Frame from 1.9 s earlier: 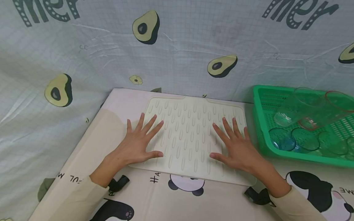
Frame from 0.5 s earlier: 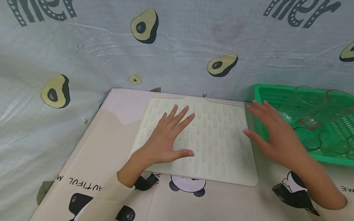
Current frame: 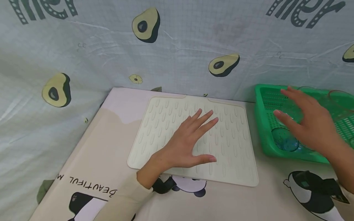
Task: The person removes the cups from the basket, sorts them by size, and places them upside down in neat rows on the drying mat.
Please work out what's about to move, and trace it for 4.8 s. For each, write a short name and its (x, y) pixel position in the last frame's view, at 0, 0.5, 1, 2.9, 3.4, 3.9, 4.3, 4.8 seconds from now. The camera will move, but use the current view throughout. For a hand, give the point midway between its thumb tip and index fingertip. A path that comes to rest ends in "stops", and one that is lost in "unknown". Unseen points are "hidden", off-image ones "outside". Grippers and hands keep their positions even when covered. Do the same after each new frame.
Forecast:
tall clear glass: (296, 107) (296, 107) (296, 107) hidden (283, 114) (275, 118) (263, 119) (244, 121)
left hand: (215, 138) (226, 144) (232, 149) (244, 124) (247, 123) (245, 126) (232, 125) (213, 125)
right hand: (277, 102) (288, 95) (286, 96) unknown

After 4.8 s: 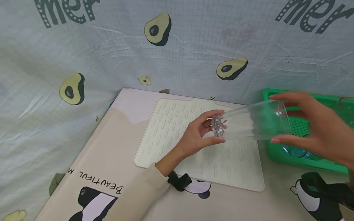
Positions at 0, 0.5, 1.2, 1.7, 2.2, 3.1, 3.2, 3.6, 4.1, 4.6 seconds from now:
tall clear glass: (251, 122) (230, 122) (219, 122) (212, 123) (210, 123) (214, 124) (213, 122) (213, 115) (205, 105) (191, 98)
left hand: (220, 127) (202, 126) (190, 120) (189, 113) (198, 109) (205, 112) (200, 113) (160, 131) (145, 146) (145, 148)
right hand: (270, 121) (248, 120) (232, 125) (221, 129) (214, 131) (210, 131) (210, 130) (210, 123) (200, 112) (187, 105)

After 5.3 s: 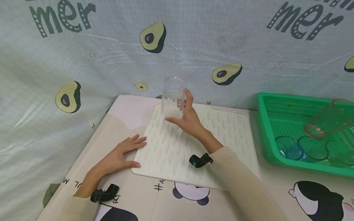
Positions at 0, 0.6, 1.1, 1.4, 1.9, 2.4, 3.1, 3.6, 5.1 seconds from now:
tall clear glass: (174, 99) (168, 100) (169, 100) (166, 100) (163, 103) (162, 103) (169, 100) (174, 102) (173, 102)
right hand: (173, 104) (167, 103) (167, 103) (165, 103) (163, 106) (163, 106) (169, 104) (174, 105) (185, 97)

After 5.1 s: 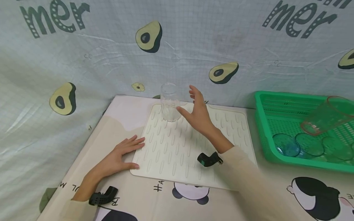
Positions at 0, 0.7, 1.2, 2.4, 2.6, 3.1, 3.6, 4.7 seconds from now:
tall pink glass: (325, 116) (325, 116) (325, 116) (325, 116) (324, 115) (323, 116) (326, 115) (321, 98)
right hand: (182, 97) (228, 83) (269, 82) (323, 97) (323, 101) (319, 104) (322, 102) (332, 85)

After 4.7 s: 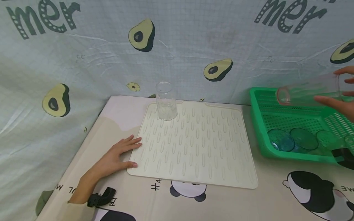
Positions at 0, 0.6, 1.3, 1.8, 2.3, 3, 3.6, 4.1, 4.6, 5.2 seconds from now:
tall pink glass: (309, 92) (288, 89) (261, 90) (237, 99) (216, 106) (200, 111) (197, 115) (196, 118) (196, 119) (198, 114)
left hand: (138, 155) (138, 154) (139, 139) (156, 123) (172, 113) (177, 117) (173, 116) (177, 113) (181, 111) (177, 107)
right hand: (324, 79) (301, 80) (272, 86) (247, 95) (225, 103) (211, 106) (206, 115) (200, 124) (198, 126) (198, 119)

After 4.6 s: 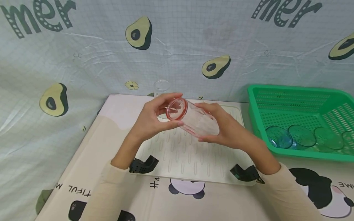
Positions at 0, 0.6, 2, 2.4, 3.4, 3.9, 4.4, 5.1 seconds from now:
tall pink glass: (193, 118) (194, 112) (207, 96) (204, 98) (202, 103) stops
left hand: (179, 110) (174, 105) (141, 157) (141, 160) unknown
right hand: (196, 124) (196, 117) (208, 101) (205, 103) (203, 108) (202, 108) (202, 109) (206, 105)

